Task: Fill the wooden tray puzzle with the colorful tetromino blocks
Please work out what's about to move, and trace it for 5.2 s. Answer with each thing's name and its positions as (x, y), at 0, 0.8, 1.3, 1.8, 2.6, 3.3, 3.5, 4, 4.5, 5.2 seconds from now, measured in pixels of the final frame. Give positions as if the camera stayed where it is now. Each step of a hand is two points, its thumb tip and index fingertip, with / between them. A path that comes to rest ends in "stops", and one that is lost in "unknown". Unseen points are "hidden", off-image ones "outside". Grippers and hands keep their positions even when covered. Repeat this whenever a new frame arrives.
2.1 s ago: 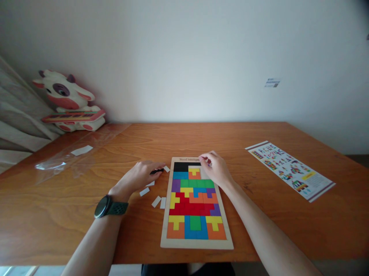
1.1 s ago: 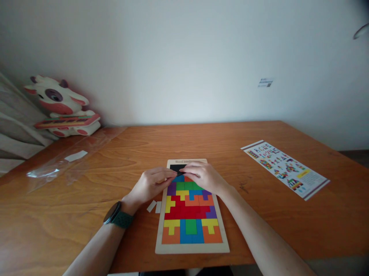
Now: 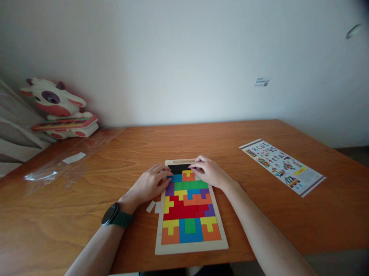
small white rectangular tile: hidden hidden hidden hidden (161, 174) (171, 168) (179, 176) (178, 179) (153, 180) (156, 174)
left hand: (170, 179)/(173, 177) (170, 179)/(174, 178) (170, 179)/(174, 177) (171, 179)/(174, 177) (161, 176)/(164, 175) (167, 172)/(172, 171) (174, 181)/(181, 181) (174, 179)/(178, 182) (155, 179)/(155, 178) (153, 177)/(159, 176)
right hand: (194, 169)/(188, 169) (191, 172)/(188, 170) (198, 170)/(191, 163) (199, 167)/(194, 163) (202, 158)/(198, 156) (190, 165)/(187, 163) (183, 171)/(179, 167) (180, 180)/(179, 177) (192, 160)/(191, 161) (202, 155)/(201, 154)

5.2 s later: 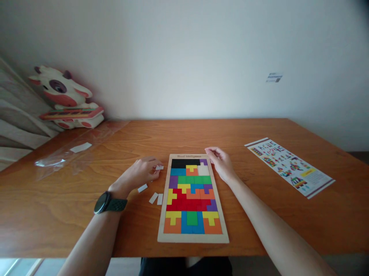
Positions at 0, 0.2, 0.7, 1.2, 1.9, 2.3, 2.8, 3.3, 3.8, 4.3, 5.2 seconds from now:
small white rectangular tile: (160, 167) (161, 169) (160, 171) (167, 167) (181, 172) (181, 175) (182, 175) (205, 163) (201, 168) stops
left hand: (156, 170)/(162, 169) (158, 170)/(164, 170) (161, 170)/(162, 169) (167, 168)/(169, 168) (180, 177)/(187, 179) (179, 178)/(188, 181) (180, 179)/(189, 182) (181, 177)/(184, 170) (181, 178)/(184, 173) stops
right hand: (206, 150)/(205, 150) (206, 151)/(205, 151) (206, 151)/(205, 151) (195, 164)/(193, 160) (184, 181)/(181, 171) (184, 182)/(180, 179) (185, 181)/(180, 180) (208, 164)/(204, 164) (203, 173)/(200, 174) (206, 161)/(204, 161) (204, 168)/(200, 168)

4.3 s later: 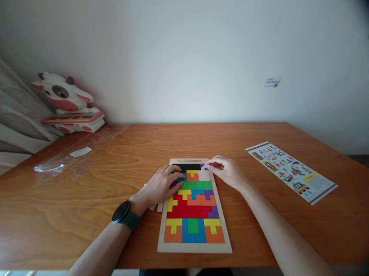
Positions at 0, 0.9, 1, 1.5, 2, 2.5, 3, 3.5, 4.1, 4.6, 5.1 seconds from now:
small white rectangular tile: (152, 208) (152, 208) (152, 208) (152, 208) (152, 208) (155, 194) (173, 177) (182, 185) (203, 167) (200, 175) (200, 173)
left hand: (181, 182)/(184, 178) (182, 183)/(185, 177) (182, 183)/(185, 177) (174, 179)/(176, 174) (152, 215)/(160, 198) (157, 200)/(156, 191) (178, 180)/(180, 178) (184, 187)/(184, 185) (182, 185)/(185, 186) (182, 185)/(184, 186) (178, 183)/(178, 185)
right hand: (207, 166)/(204, 166) (204, 173)/(201, 173) (204, 173)/(202, 173) (205, 168)/(203, 167) (207, 164)/(206, 165) (213, 158)/(212, 160) (190, 180)/(188, 177) (184, 188)/(183, 181) (204, 166)/(202, 163) (199, 177)/(196, 177) (203, 171)/(199, 168)

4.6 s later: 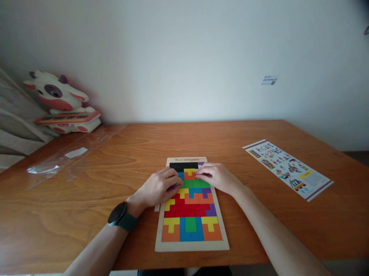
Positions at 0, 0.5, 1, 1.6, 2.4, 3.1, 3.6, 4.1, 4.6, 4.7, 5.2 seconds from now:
small white rectangular tile: (148, 186) (148, 186) (148, 186) (148, 186) (148, 186) (148, 183) (162, 179) (186, 179) (206, 155) (207, 155) (204, 165)
left hand: (179, 185)/(182, 185) (175, 183)/(175, 184) (143, 200)/(146, 186) (142, 197)/(142, 196) (144, 196)/(142, 192) (150, 187)/(149, 181) (165, 180)/(162, 181) (186, 181)/(185, 192) (187, 182)/(190, 182) (187, 182)/(189, 184) (189, 182)/(189, 186)
right hand: (196, 177)/(193, 177) (200, 170)/(196, 167) (203, 166)/(200, 166) (208, 159)/(206, 161) (199, 173)/(198, 165) (204, 163)/(203, 162) (205, 159)/(204, 161) (187, 184)/(186, 178) (205, 159)/(203, 153) (208, 159)/(205, 152) (206, 165)/(203, 164)

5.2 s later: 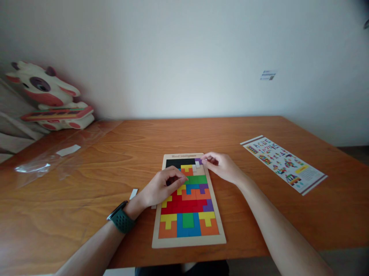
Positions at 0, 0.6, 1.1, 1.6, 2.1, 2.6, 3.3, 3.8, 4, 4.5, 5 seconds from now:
small white rectangular tile: (201, 161) (200, 165) (201, 163) (199, 167) (200, 166) (204, 163) (202, 166) (200, 167) stops
right hand: (203, 162)/(200, 160) (200, 166)/(199, 166) (202, 162)/(200, 163) (201, 166)/(201, 167) (202, 165)/(201, 165) (204, 162)/(203, 163) (204, 168)/(201, 167) (202, 172)/(201, 172) (202, 170)/(204, 172) (201, 170)/(200, 172) (201, 170)/(197, 170)

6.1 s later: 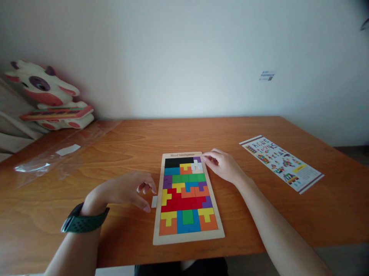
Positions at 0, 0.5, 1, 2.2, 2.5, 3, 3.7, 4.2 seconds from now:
small white rectangular tile: (199, 166) (199, 166) (199, 166) (199, 164) (198, 165) (199, 165) (198, 161) (184, 180)
small white rectangular tile: (155, 202) (154, 201) (154, 197) (176, 175) (177, 178) (178, 179) (177, 178) (182, 176)
left hand: (150, 208)/(154, 193) (153, 207)/(155, 197) (153, 202)/(156, 193) (175, 175)/(175, 174) (179, 177)/(177, 177) (178, 177)/(177, 178) (179, 177)/(177, 176) (184, 179)/(185, 178)
right hand: (205, 159)/(201, 158) (206, 156)/(204, 157) (206, 156)/(204, 157) (198, 167)/(194, 160) (197, 169)/(193, 163) (195, 170)/(194, 165) (196, 166)/(196, 162) (183, 181)/(187, 175)

